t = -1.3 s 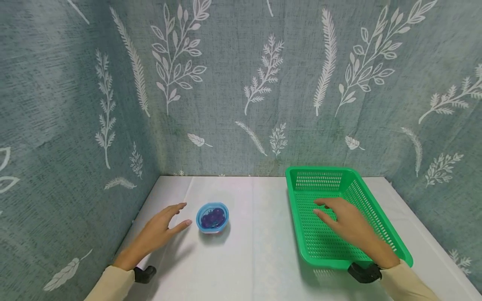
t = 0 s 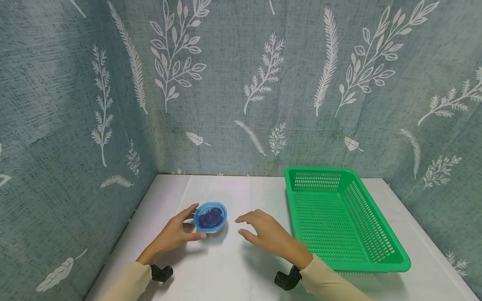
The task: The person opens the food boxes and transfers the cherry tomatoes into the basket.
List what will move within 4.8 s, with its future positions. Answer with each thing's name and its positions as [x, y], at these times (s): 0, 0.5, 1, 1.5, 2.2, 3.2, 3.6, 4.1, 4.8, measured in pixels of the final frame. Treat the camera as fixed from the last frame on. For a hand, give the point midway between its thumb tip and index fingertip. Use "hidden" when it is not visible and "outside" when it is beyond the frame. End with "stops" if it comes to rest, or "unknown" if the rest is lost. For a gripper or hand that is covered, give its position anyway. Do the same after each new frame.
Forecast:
right hand: [232, 226] [218, 230] [213, 229] [211, 230] [212, 225] [209, 229] [212, 226] [211, 229] [209, 231]

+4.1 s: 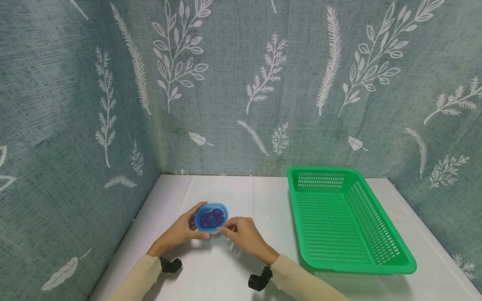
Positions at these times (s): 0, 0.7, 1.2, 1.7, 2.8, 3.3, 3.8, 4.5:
blue plastic lid: [212, 217] [211, 217] [212, 215] [226, 208] [251, 212] [255, 215] stops
right hand: [214, 230] [212, 231] [215, 227] [228, 221] [250, 225] [254, 226] [259, 226] [234, 219]

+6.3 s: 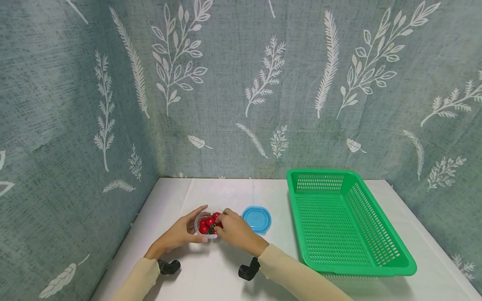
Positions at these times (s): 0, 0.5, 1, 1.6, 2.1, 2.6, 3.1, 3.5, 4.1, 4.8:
red cherry tomato: [218, 225] [218, 226] [218, 226] [217, 226] [219, 221] [233, 209] [252, 198] [267, 189] [287, 183] [303, 183]
right hand: [211, 226] [208, 228] [208, 229] [210, 228] [212, 222] [226, 210] [245, 198] [261, 190] [281, 183] [297, 184]

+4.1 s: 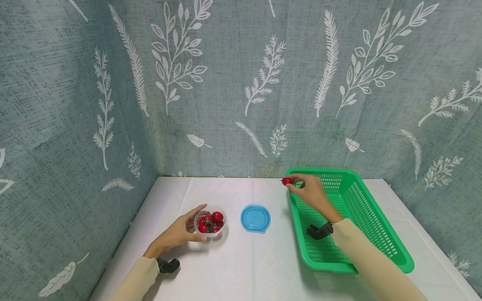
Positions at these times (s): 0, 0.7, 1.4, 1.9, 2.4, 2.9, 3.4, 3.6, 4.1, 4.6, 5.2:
red cherry tomato: [287, 181] [302, 182] [303, 194] [306, 205] stops
right hand: [280, 182] [296, 183] [297, 194] [299, 195] [293, 184] [268, 185] [246, 192] [238, 196] [218, 207] [207, 220] [206, 222]

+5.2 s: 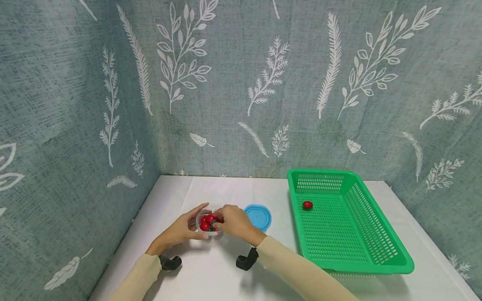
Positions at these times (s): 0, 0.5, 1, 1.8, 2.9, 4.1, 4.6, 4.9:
red cherry tomato: [211, 218] [211, 218] [213, 222] [215, 222] [228, 202] [275, 190] [300, 188] [311, 190]
right hand: [208, 220] [206, 218] [207, 222] [208, 221] [222, 204] [267, 191] [290, 189] [301, 189]

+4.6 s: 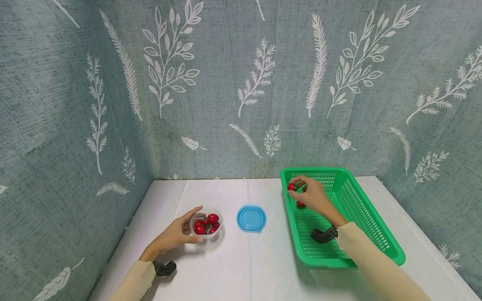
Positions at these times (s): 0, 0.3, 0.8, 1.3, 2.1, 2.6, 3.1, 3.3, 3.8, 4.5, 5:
red cherry tomato: [292, 187] [303, 189] [315, 188] [319, 195] hidden hidden [317, 192] stops
right hand: [283, 188] [294, 188] [304, 188] [311, 197] [303, 186] [278, 186] [259, 190] [251, 192] [231, 198] [210, 213] [206, 220]

